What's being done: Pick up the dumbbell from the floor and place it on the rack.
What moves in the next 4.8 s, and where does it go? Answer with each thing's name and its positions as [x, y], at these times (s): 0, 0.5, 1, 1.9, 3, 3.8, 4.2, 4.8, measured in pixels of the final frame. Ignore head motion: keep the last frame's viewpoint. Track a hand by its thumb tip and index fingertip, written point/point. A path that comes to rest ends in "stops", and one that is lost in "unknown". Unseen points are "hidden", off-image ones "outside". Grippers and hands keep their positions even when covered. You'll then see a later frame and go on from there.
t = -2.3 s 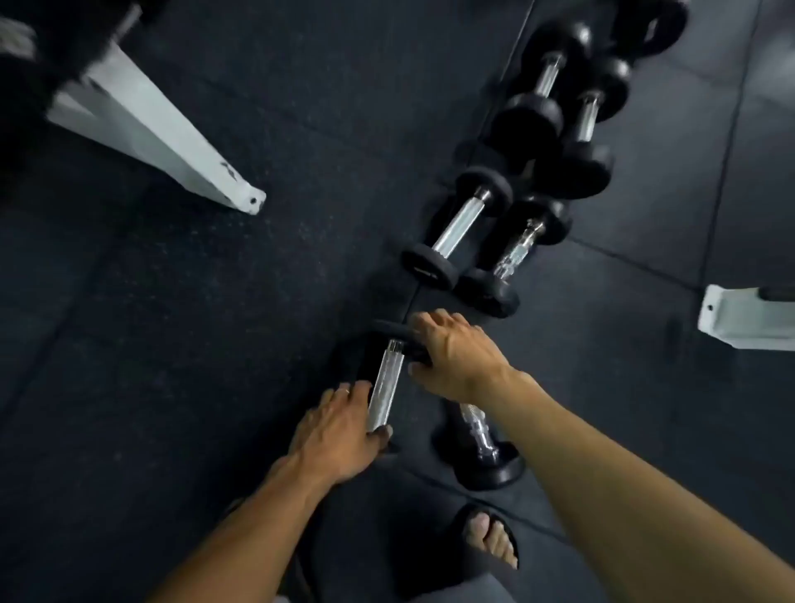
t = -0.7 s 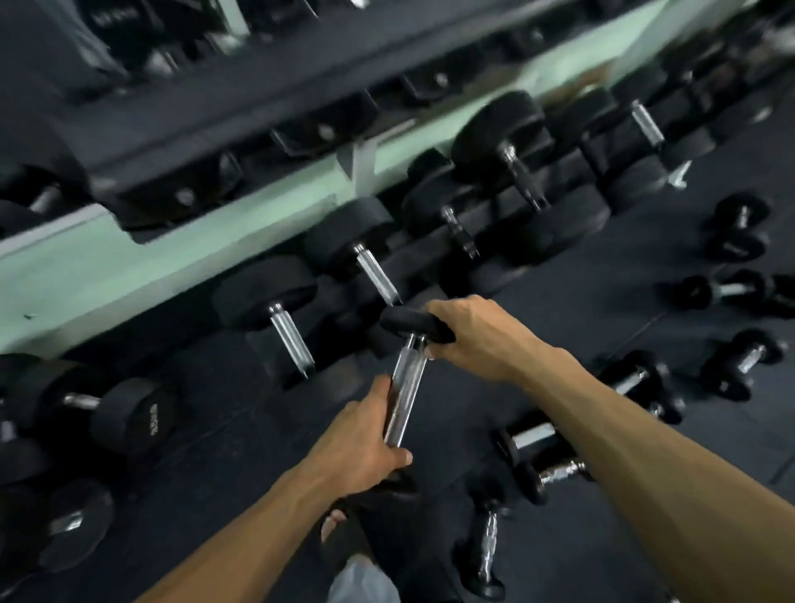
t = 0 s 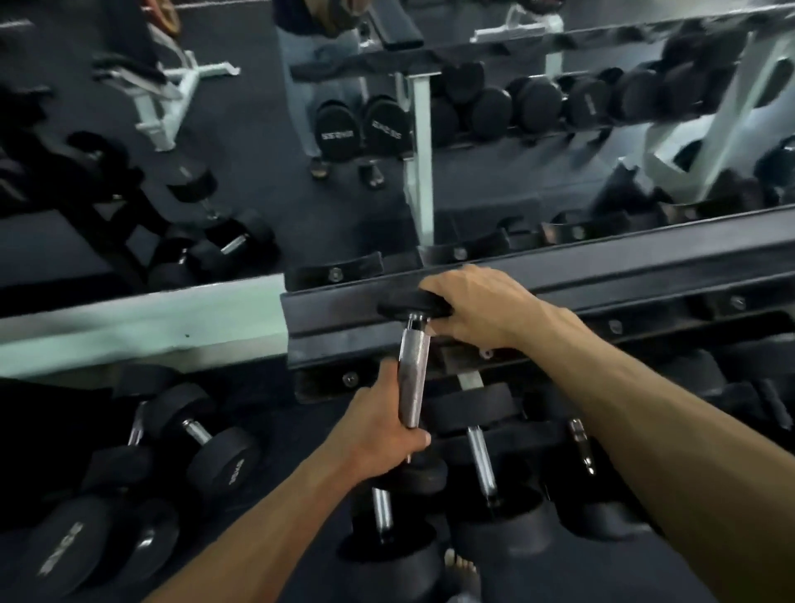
small black dumbbell with straight chrome handle: [412, 375] [345, 300] [341, 302] [340, 307] [344, 314] stops
left hand: [429, 435]/[410, 379] [363, 344]/[338, 305] [357, 342]/[337, 310] [360, 346]/[335, 311] outside outside outside outside
right hand: [426, 323]/[431, 310] [348, 260]/[352, 249] [342, 266]/[343, 258] [348, 274]/[348, 257] outside outside outside outside

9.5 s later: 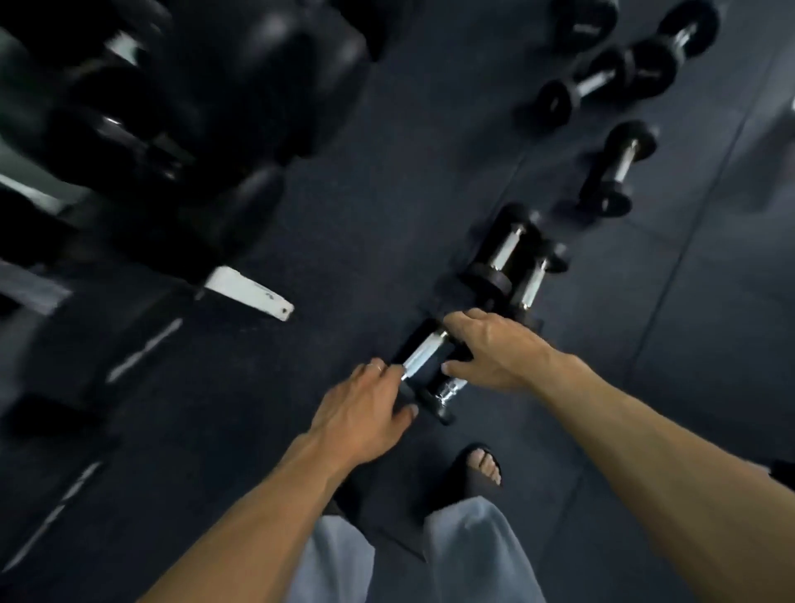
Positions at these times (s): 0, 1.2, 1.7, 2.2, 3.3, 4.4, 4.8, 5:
small black dumbbell with straight chrome handle: [422, 354] [422, 354] [416, 337] [340, 269] hidden outside outside outside
left hand: [420, 399]/[405, 365] [412, 380]/[417, 342] [410, 375]/[410, 319] [370, 367]/[321, 235] unknown
right hand: [441, 364]/[447, 321] [437, 337]/[436, 321] [437, 303]/[435, 286] [353, 166]/[323, 130] unknown

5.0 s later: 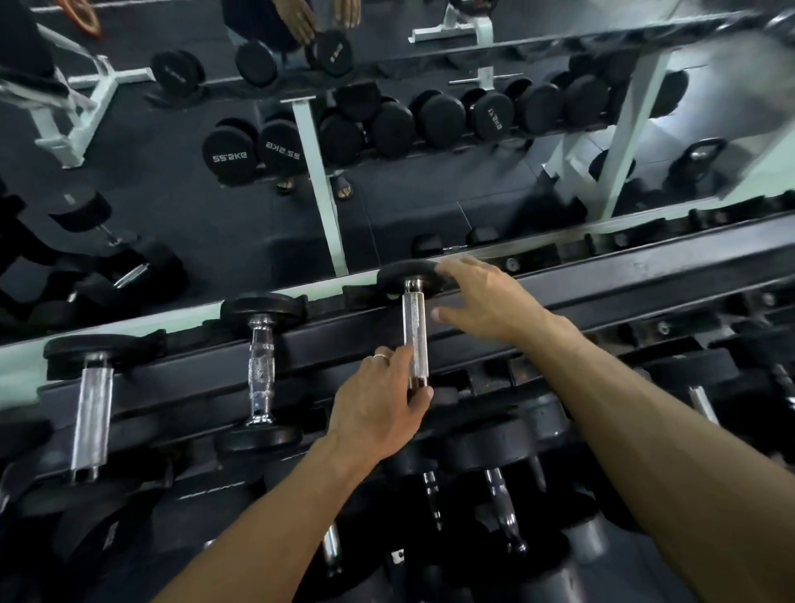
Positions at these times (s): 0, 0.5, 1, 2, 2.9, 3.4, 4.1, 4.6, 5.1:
small black dumbbell with contoured chrome handle: outside outside outside outside outside outside outside [604, 388] [554, 295]
left hand: [431, 380]/[413, 344] outside/[405, 542] outside outside outside outside outside [635, 438]/[600, 356] [584, 325]/[544, 283]
right hand: [431, 313]/[437, 268] [452, 551]/[477, 471] outside outside outside outside outside/[762, 602] [633, 344]/[637, 324] [554, 257]/[550, 240]

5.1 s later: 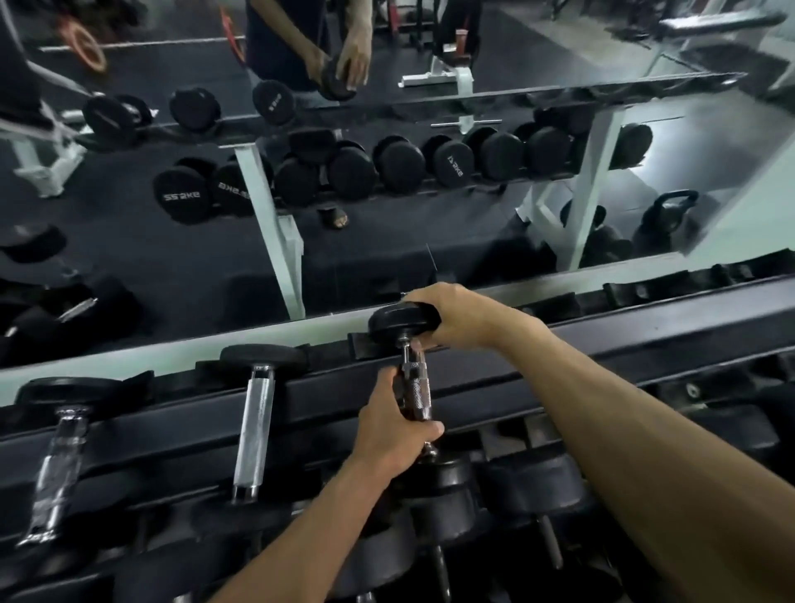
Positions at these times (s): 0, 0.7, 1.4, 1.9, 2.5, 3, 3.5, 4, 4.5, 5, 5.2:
left hand: [443, 429]/[410, 372] [441, 419]/[403, 366] [443, 416]/[412, 376] [457, 528]/[441, 447] outside outside outside outside outside outside outside
right hand: [414, 346]/[402, 328] [411, 348]/[397, 331] [431, 348]/[433, 297] [476, 456]/[486, 388] outside outside outside outside outside outside outside

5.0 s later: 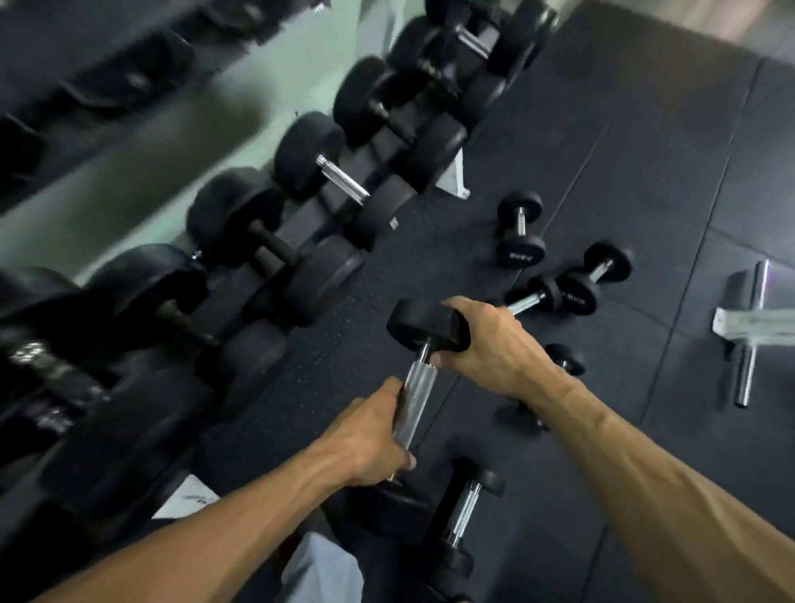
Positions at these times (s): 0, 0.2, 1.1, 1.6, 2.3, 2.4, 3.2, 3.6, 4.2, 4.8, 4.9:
thick black dumbbell with straight chrome handle: [412, 403] [361, 341] outside outside outside outside outside outside hidden hidden hidden
left hand: [419, 457]/[407, 398] [372, 405]/[360, 335] [127, 7]/outside outside outside outside [9, 24]/outside [180, 208]/[179, 173] [462, 573]/[445, 525] [475, 533]/[465, 514] [477, 534]/[467, 516]
right hand: [432, 360]/[432, 320] [381, 287]/[376, 246] outside outside outside outside outside [204, 124]/[208, 59] [495, 547]/[499, 495] [494, 518]/[498, 487] [494, 506]/[496, 474]

